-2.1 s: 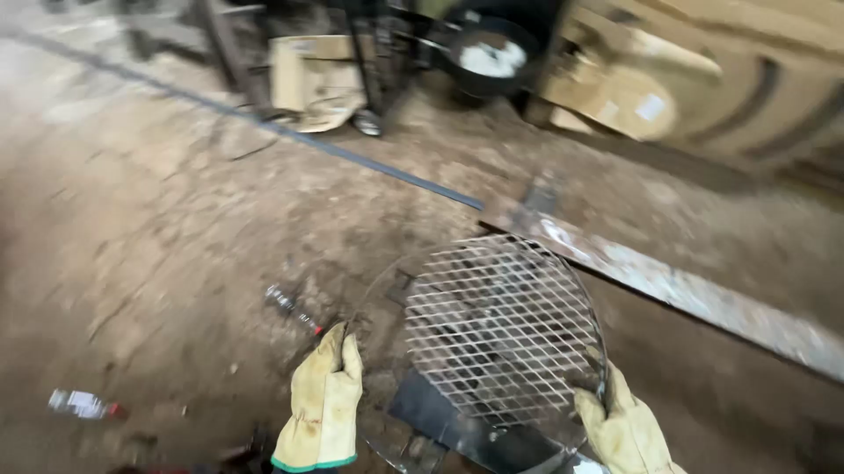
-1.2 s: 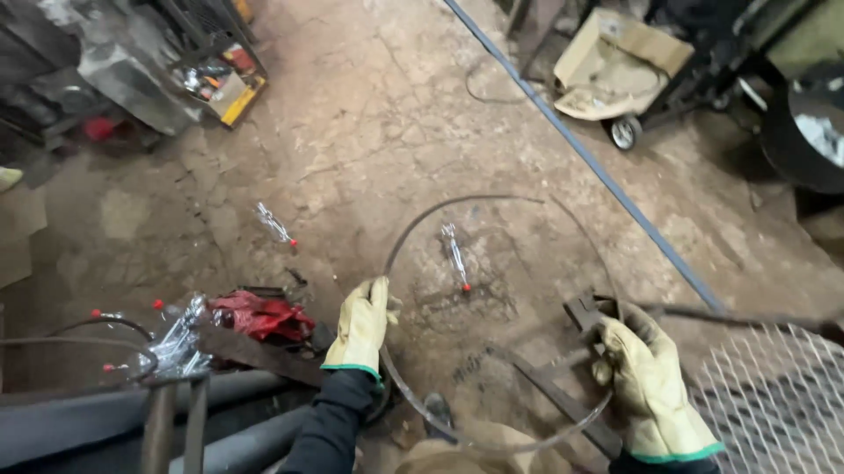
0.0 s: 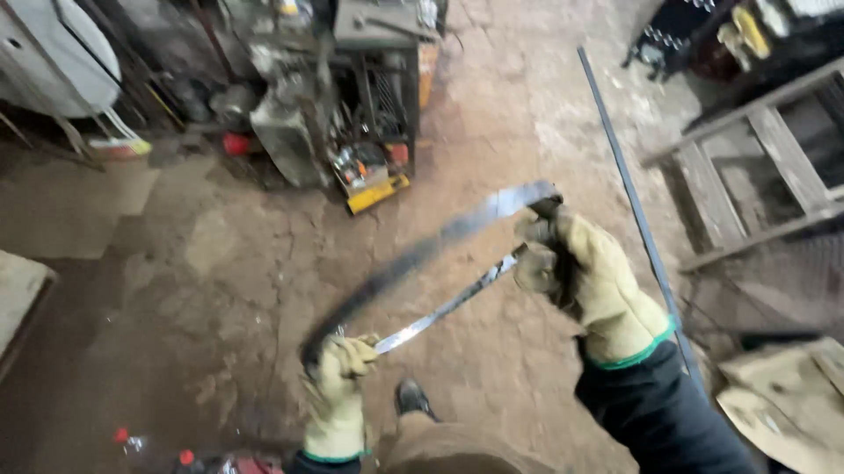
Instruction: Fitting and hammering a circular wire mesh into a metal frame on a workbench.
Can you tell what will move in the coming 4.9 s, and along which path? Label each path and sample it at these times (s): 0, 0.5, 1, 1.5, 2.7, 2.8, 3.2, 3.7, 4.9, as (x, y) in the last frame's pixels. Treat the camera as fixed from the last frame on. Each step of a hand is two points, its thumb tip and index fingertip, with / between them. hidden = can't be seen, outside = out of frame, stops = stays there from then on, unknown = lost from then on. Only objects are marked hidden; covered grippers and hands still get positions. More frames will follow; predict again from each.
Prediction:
flat steel hoop: (433, 279) (376, 15) outside outside outside outside outside outside outside
wood-handled ball-peen hammer: (393, 28) (393, 28) (393, 28) (383, 26) outside outside outside outside outside
left hand: (345, 343)/(353, 361) (269, 57)/(279, 83) outside outside outside outside outside outside outside
right hand: (593, 208)/(548, 196) (438, 101)/(428, 115) outside (386, 24)/(403, 11) outside outside outside outside outside

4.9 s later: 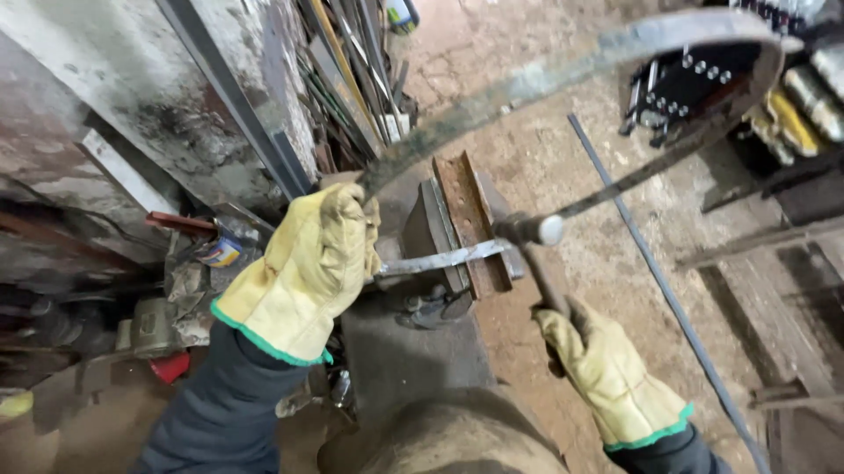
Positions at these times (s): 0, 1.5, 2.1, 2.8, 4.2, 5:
flat steel hoop: (567, 142) (418, 137) (574, 353) outside (685, 354) (556, 158)
wood-handled ball-peen hammer: (546, 276) (470, 377) (551, 421) stops
left hand: (352, 199)/(369, 222) (233, 230)/(295, 279) (441, 273)/(447, 275) outside (542, 376)/(543, 364) (442, 305)/(460, 309)
right hand: (539, 315)/(540, 319) (477, 380)/(487, 343) (732, 438)/(733, 413) outside outside/(835, 320) (603, 275)/(570, 287)

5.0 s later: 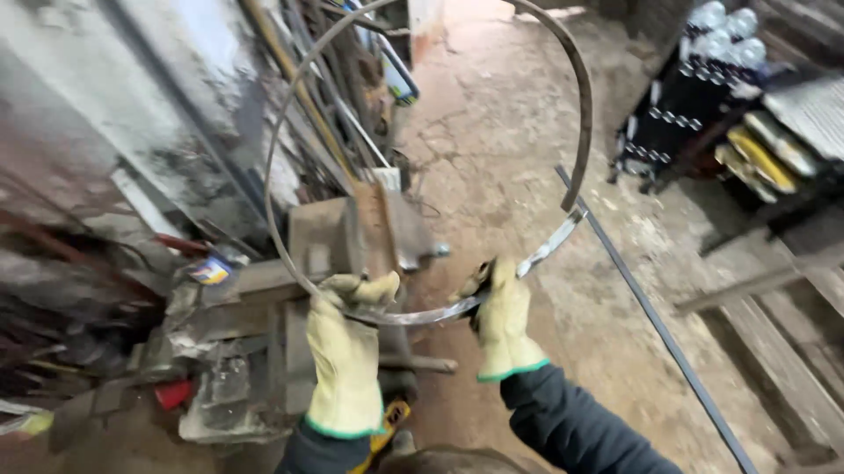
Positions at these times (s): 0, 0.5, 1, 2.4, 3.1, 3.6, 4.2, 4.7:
flat steel hoop: (429, 155) (328, 149) (350, 141) (377, 145) (388, 139) (373, 143) (573, 269) outside
wood-handled ball-peen hammer: (406, 363) (381, 372) (446, 332) (416, 245) (425, 245) (394, 348) (342, 333) hidden
left hand: (325, 286)/(347, 290) (156, 204)/(206, 219) (188, 226)/(245, 226) (199, 226)/(257, 244) (210, 237)/(266, 242) (221, 219)/(268, 226) (373, 297)/(419, 310) (633, 473)/(642, 462)
right hand: (500, 260)/(477, 276) (413, 380)/(428, 348) (468, 374)/(468, 363) (456, 299)/(464, 300) (462, 302)/(464, 304) (437, 362)/(444, 368) (638, 405)/(645, 399) outside

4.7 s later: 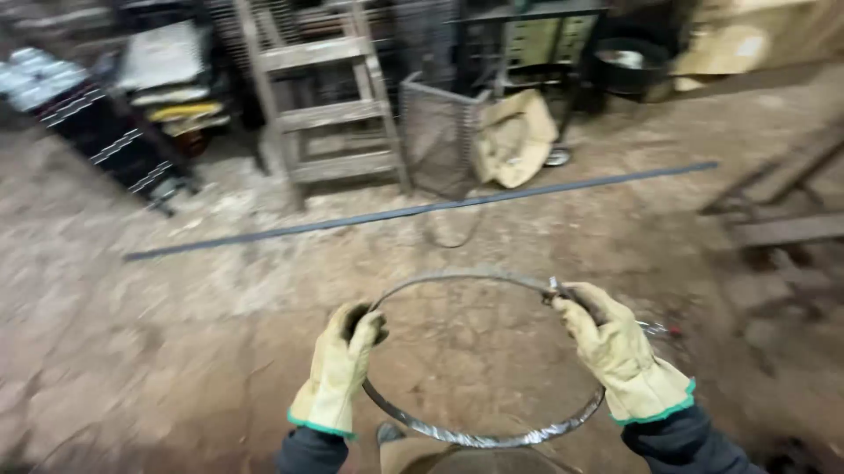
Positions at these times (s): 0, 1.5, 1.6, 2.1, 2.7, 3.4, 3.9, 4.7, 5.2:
flat steel hoop: (485, 357) outside outside outside outside outside outside outside outside
left hand: (363, 316)/(365, 303) outside outside outside outside outside outside outside outside
right hand: (565, 308)/(561, 294) outside outside outside outside outside outside outside outside

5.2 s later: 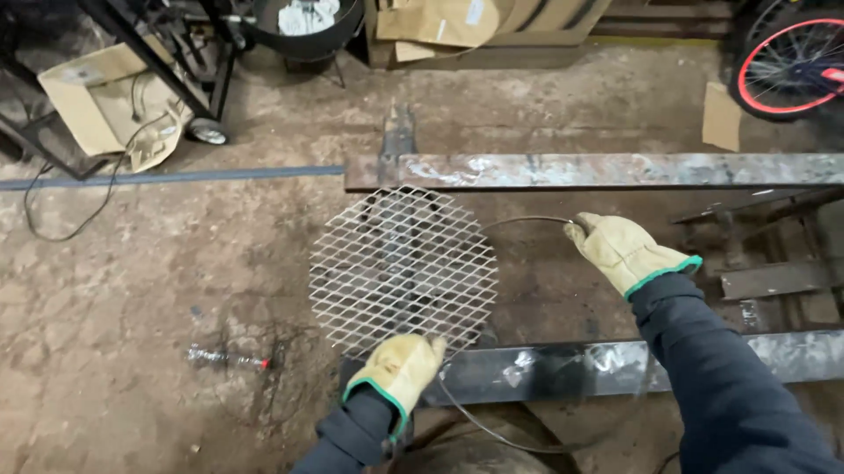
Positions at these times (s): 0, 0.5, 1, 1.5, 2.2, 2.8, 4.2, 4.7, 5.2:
flat steel hoop: (538, 333) (636, 268) (628, 253) (648, 243) (644, 264) (641, 259) (641, 252) (629, 258) (625, 260)
left hand: (441, 335)/(419, 360) (563, 316)/(560, 360) (557, 344)/(548, 333) (598, 210)/(568, 207) (581, 196)/(556, 213) (581, 194)/(556, 210) (581, 190)/(572, 208) (563, 194)/(551, 212) (554, 205)/(544, 207)
right hand: (567, 224)/(577, 214) (613, 180)/(617, 175) (620, 182)/(632, 128) (688, 198)/(691, 181) (686, 207)/(685, 202) (689, 207)/(688, 200) (693, 206)/(692, 188) (690, 210)/(689, 198) (692, 214)/(696, 204)

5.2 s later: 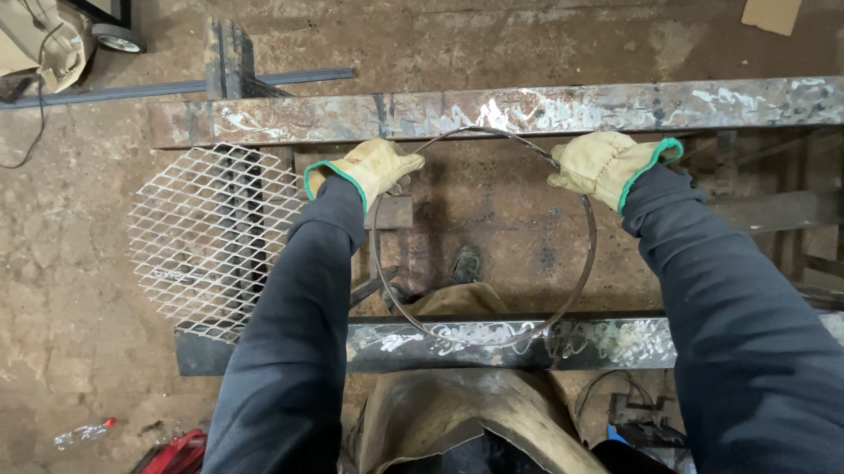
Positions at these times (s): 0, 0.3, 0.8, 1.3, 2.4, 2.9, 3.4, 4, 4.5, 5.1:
round wire mesh disc: (224, 242) (224, 242) (224, 242) (224, 242) (452, 248) (481, 238) (484, 230) (478, 231) stops
left hand: (410, 169)/(408, 167) (404, 165)/(410, 167) (402, 157)/(394, 149) (126, 286)/(124, 300) (346, 265)/(325, 248) (379, 246)/(358, 243) (384, 241)/(351, 239) (386, 242)/(357, 247) (387, 249)/(363, 243) (382, 248)/(364, 246)
right hand: (561, 186)/(578, 169) (560, 171)/(568, 161) (557, 176)/(585, 161) (366, 282)/(382, 242) (554, 297)/(582, 262) (575, 278)/(592, 252) (578, 264)/(600, 244) (580, 275)/(585, 266) (569, 279)/(581, 257) (571, 275)/(571, 257)

